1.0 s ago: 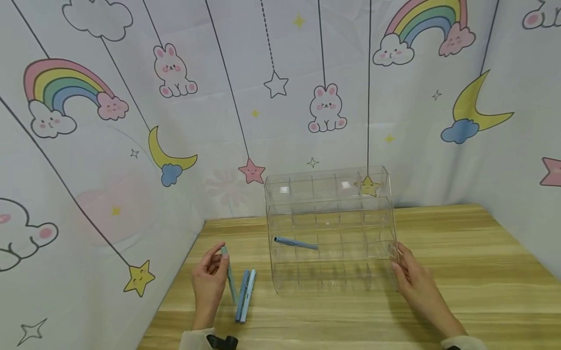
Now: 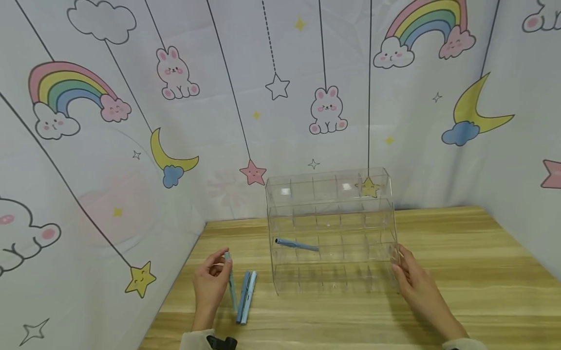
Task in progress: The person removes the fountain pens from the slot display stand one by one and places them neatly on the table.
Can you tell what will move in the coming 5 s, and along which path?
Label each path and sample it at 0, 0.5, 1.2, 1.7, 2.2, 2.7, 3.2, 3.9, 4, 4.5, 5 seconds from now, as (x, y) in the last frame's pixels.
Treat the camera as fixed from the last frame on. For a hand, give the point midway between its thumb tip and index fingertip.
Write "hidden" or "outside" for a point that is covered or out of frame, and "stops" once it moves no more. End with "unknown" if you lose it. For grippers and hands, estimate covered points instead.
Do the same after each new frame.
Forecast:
light teal fountain pen: (231, 282) (232, 284) (233, 287) (234, 290) (235, 292) (235, 294) stops
left hand: (226, 252) (227, 254) (230, 256) (233, 260) (235, 265) (235, 267) stops

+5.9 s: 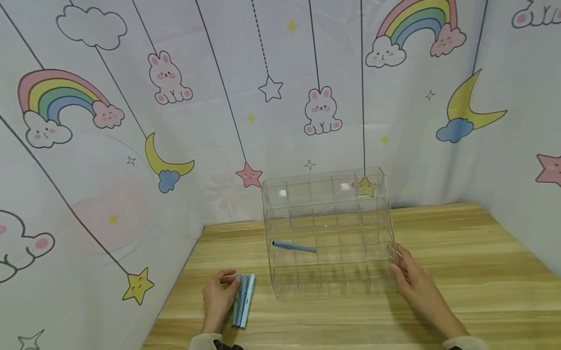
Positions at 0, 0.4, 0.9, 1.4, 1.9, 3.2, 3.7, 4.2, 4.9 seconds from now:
left hand: (233, 273) (232, 271) (233, 270) (241, 261) (246, 259) (257, 258) (260, 258) (263, 257) (264, 255)

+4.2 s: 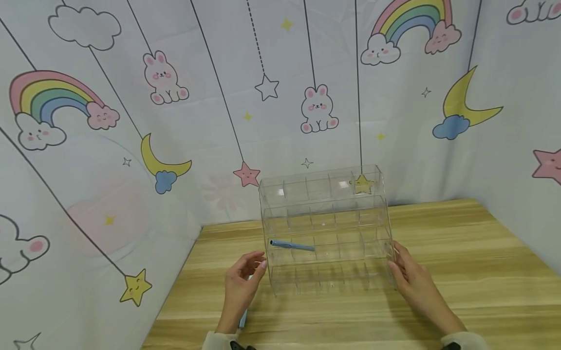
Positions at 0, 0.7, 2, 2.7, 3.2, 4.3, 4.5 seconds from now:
left hand: (261, 257) (262, 254) (266, 250) (269, 247) stops

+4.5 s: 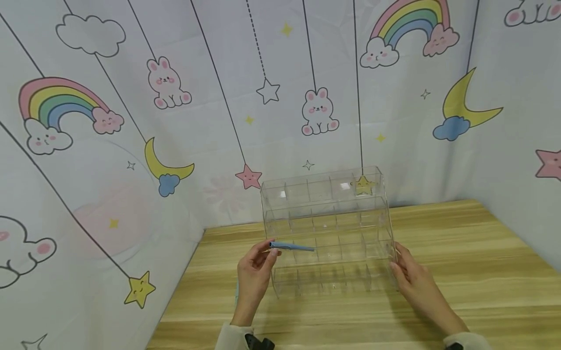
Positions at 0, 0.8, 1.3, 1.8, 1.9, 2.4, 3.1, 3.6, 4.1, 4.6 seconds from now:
blue fountain pen: (292, 247) (288, 246) (282, 246) (277, 246) (275, 246) (267, 246) (259, 246) (251, 247) (246, 251) (241, 257)
left hand: (271, 244) (266, 244) (258, 243) (251, 244) (249, 244) (242, 244) (232, 244) (224, 243) (220, 243) (216, 244)

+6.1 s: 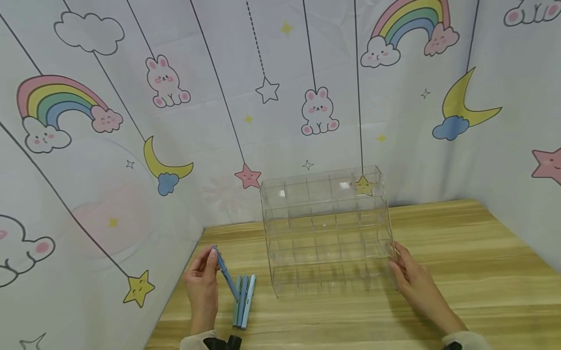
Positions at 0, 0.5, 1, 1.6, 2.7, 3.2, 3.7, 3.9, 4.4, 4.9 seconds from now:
blue fountain pen: (226, 273) (226, 279) (226, 286) (227, 301) stops
left hand: (212, 246) (216, 250) (220, 255) (226, 269) (229, 272) stops

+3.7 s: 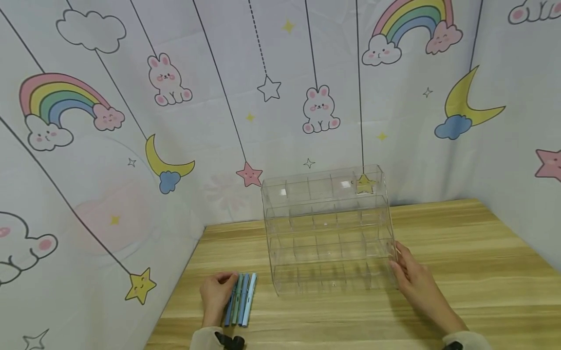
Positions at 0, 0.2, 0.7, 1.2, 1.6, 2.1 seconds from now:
left hand: (230, 272) (230, 272) (230, 272) (230, 271) (229, 268) (231, 260)

